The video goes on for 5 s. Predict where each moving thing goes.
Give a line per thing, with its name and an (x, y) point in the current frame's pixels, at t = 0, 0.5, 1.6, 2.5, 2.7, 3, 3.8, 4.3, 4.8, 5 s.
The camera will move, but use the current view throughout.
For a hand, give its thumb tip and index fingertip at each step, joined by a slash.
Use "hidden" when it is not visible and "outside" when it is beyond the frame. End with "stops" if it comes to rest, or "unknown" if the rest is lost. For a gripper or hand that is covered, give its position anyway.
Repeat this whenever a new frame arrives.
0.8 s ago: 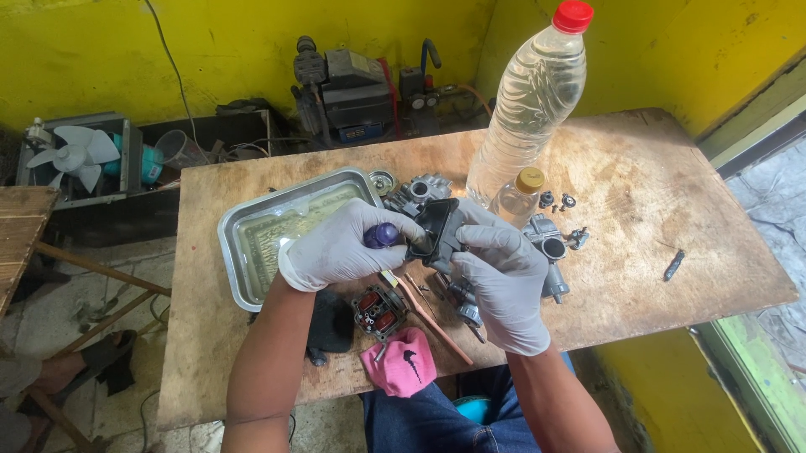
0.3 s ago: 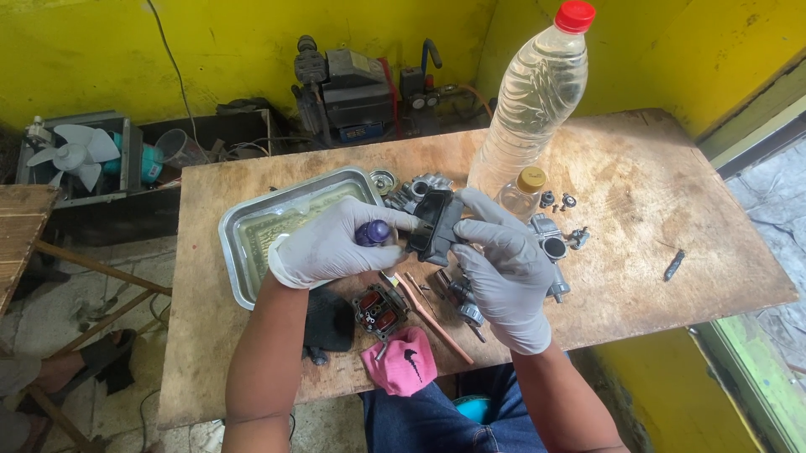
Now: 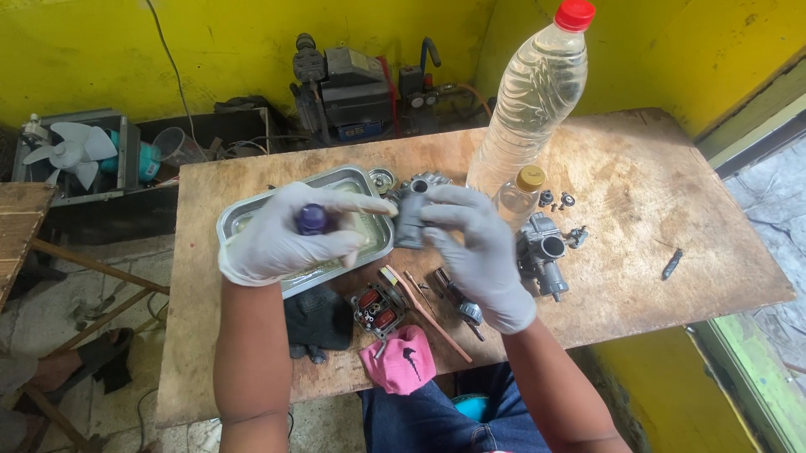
purple-handled screwdriver: (314, 220) (282, 220) (300, 223) (306, 222) (307, 223) (310, 224) (317, 226) stops
carburetor body with red-brown floats: (378, 308) (378, 308) (369, 308) (381, 294) (384, 293) (395, 286) (398, 286) (399, 280) (415, 279) (418, 268)
left hand: (364, 244)/(389, 207) (348, 244)/(358, 201) (348, 243)/(368, 207) (358, 247)/(379, 210) (357, 246)/(378, 210) (357, 249)/(381, 212) (364, 249)/(390, 213) (358, 248)/(381, 214) stops
right hand: (422, 225)/(425, 213) (341, 211)/(338, 198) (366, 343)/(369, 281) (375, 328)/(397, 251) (381, 328)/(406, 246) (384, 328)/(422, 247) (386, 317)/(417, 249) (425, 291)/(403, 261) (459, 268)/(421, 262) (461, 251)/(424, 254)

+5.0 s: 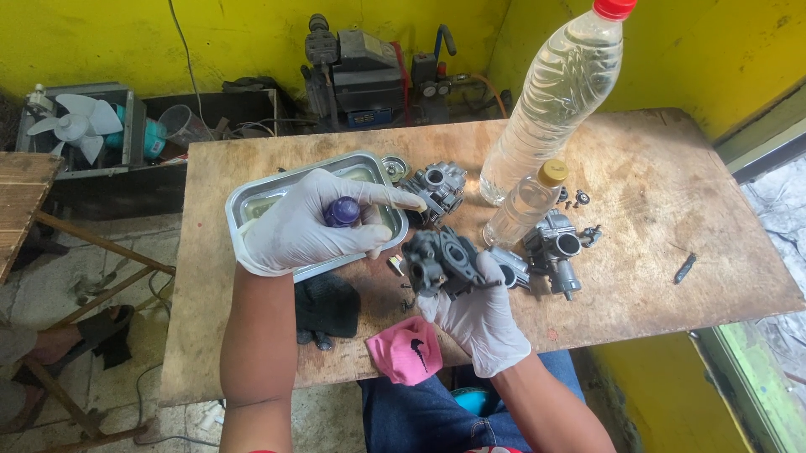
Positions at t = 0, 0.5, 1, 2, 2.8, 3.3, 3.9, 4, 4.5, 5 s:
purple-handled screwdriver: (343, 213) (344, 213) (347, 215) (351, 213) (355, 214) (354, 214) (354, 214) (357, 215) (357, 205) (371, 209)
carburetor body with red-brown floats: (441, 262) (451, 248) (452, 248) (449, 247) (440, 256) (400, 286) (377, 296) (378, 298) (384, 301) (384, 301)
left hand: (383, 239)/(408, 204) (383, 239)/(408, 205) (390, 239)/(416, 206) (386, 237)/(411, 205) (389, 235)/(418, 204) (393, 237)/(419, 205) (393, 241)/(419, 206) (397, 239)/(421, 207) (412, 220)/(431, 190) (377, 166)/(426, 172)
right hand: (482, 246)/(443, 248) (501, 235)/(443, 245) (497, 235)/(440, 245) (494, 238)/(433, 244) (479, 244)/(435, 238) (388, 312)/(397, 266) (367, 323)/(381, 269) (366, 327)/(382, 267) (397, 281)/(394, 251) (403, 265)/(392, 220)

